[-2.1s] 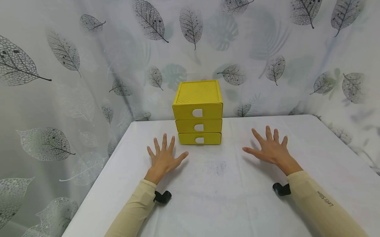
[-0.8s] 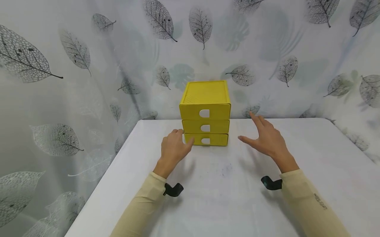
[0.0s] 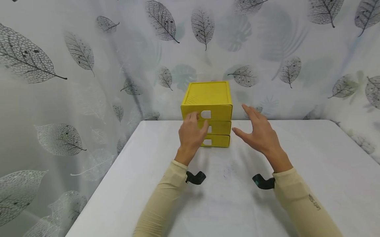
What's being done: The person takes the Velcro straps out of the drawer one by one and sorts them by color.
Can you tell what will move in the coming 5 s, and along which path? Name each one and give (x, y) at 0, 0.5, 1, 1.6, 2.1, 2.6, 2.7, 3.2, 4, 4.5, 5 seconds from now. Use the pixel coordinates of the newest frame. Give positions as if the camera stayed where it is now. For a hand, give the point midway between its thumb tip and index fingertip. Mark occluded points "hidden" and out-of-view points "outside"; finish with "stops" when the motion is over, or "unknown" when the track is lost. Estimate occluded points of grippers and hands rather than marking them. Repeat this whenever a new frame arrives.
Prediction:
yellow drawer with white tab: (207, 113) (207, 112) (206, 117) (206, 122) (206, 125) (206, 132) (206, 133) (205, 138) (206, 149) stops
yellow Velcro strap roll: hidden hidden hidden (215, 116) (215, 116) (215, 116) (215, 116) (215, 116) (215, 116) (215, 141) (213, 139)
left hand: (204, 118) (209, 115) (209, 119) (208, 125) (207, 130) (208, 141) (208, 143) (207, 150) (206, 160) stops
right hand: (240, 117) (237, 114) (236, 113) (228, 120) (225, 122) (227, 121) (227, 120) (225, 122) (218, 143) (217, 144) (216, 141)

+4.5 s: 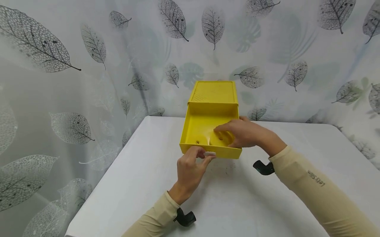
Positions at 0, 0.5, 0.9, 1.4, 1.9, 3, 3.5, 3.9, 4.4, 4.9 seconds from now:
yellow Velcro strap roll: (221, 138) (219, 136) (220, 127) (224, 121) (231, 116) (250, 108) (255, 111) (254, 116) (256, 121) (255, 124)
right hand: (223, 141) (222, 138) (223, 130) (227, 122) (234, 117) (251, 110) (256, 112) (256, 116) (258, 121) (258, 124)

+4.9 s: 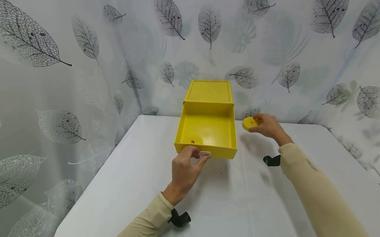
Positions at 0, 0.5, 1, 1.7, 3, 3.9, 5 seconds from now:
yellow Velcro strap roll: (251, 124) (250, 130) (248, 135) stops
right hand: (253, 124) (252, 130) (252, 135) (252, 137) (253, 112) (223, 106) (199, 134)

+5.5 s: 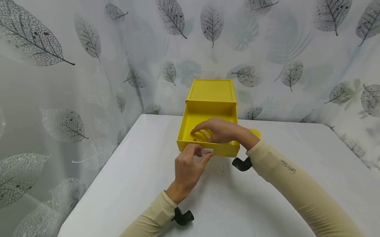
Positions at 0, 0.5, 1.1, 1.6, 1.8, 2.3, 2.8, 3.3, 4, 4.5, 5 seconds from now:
yellow Velcro strap roll: (195, 138) (195, 138) (196, 136) (198, 132) (200, 130) (204, 124) (213, 118) (223, 114) (237, 108) (251, 107) (259, 111)
right hand: (202, 137) (199, 139) (198, 138) (202, 134) (203, 132) (208, 126) (216, 121) (226, 115) (240, 109) (253, 109) (261, 111)

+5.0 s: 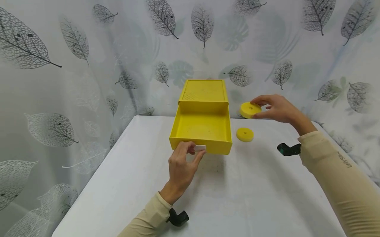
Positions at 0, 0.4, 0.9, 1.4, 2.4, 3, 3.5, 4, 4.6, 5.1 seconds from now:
yellow drawer with white tab: (201, 140) (200, 140) (200, 140) (200, 140) (200, 140) (200, 140) (201, 133) (203, 124) (203, 117) (203, 114)
yellow Velcro strap roll: (251, 110) (256, 113) (259, 117) (261, 123) (261, 133) (263, 136) stops
left hand: (202, 150) (202, 150) (202, 151) (202, 151) (201, 150) (202, 150) (203, 142) (204, 131) (204, 121) (202, 119)
right hand: (252, 110) (259, 113) (262, 117) (264, 124) (266, 133) (267, 136) (264, 133) (254, 134) (239, 136) (224, 130)

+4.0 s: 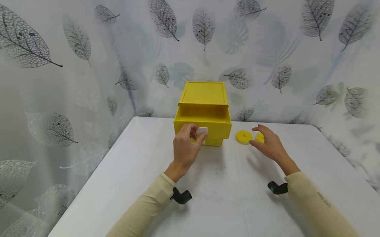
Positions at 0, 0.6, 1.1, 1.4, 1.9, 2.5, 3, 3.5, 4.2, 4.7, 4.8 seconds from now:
yellow drawer with white tab: (203, 126) (203, 119) (203, 116) (203, 114) stops
yellow drawer with white tab: hidden (206, 129) (206, 129) (206, 129) (206, 129) (206, 128) (205, 135) (205, 139) (206, 145) (208, 150) (208, 151)
left hand: (204, 133) (204, 123) (202, 120) (201, 126) (204, 129) (203, 133) (203, 139) (203, 145) (204, 152) (205, 158) (205, 159)
right hand: (253, 136) (239, 139) (224, 132) (222, 132) (220, 131) (220, 129) (219, 127) (219, 125) (218, 128) (217, 133) (216, 134)

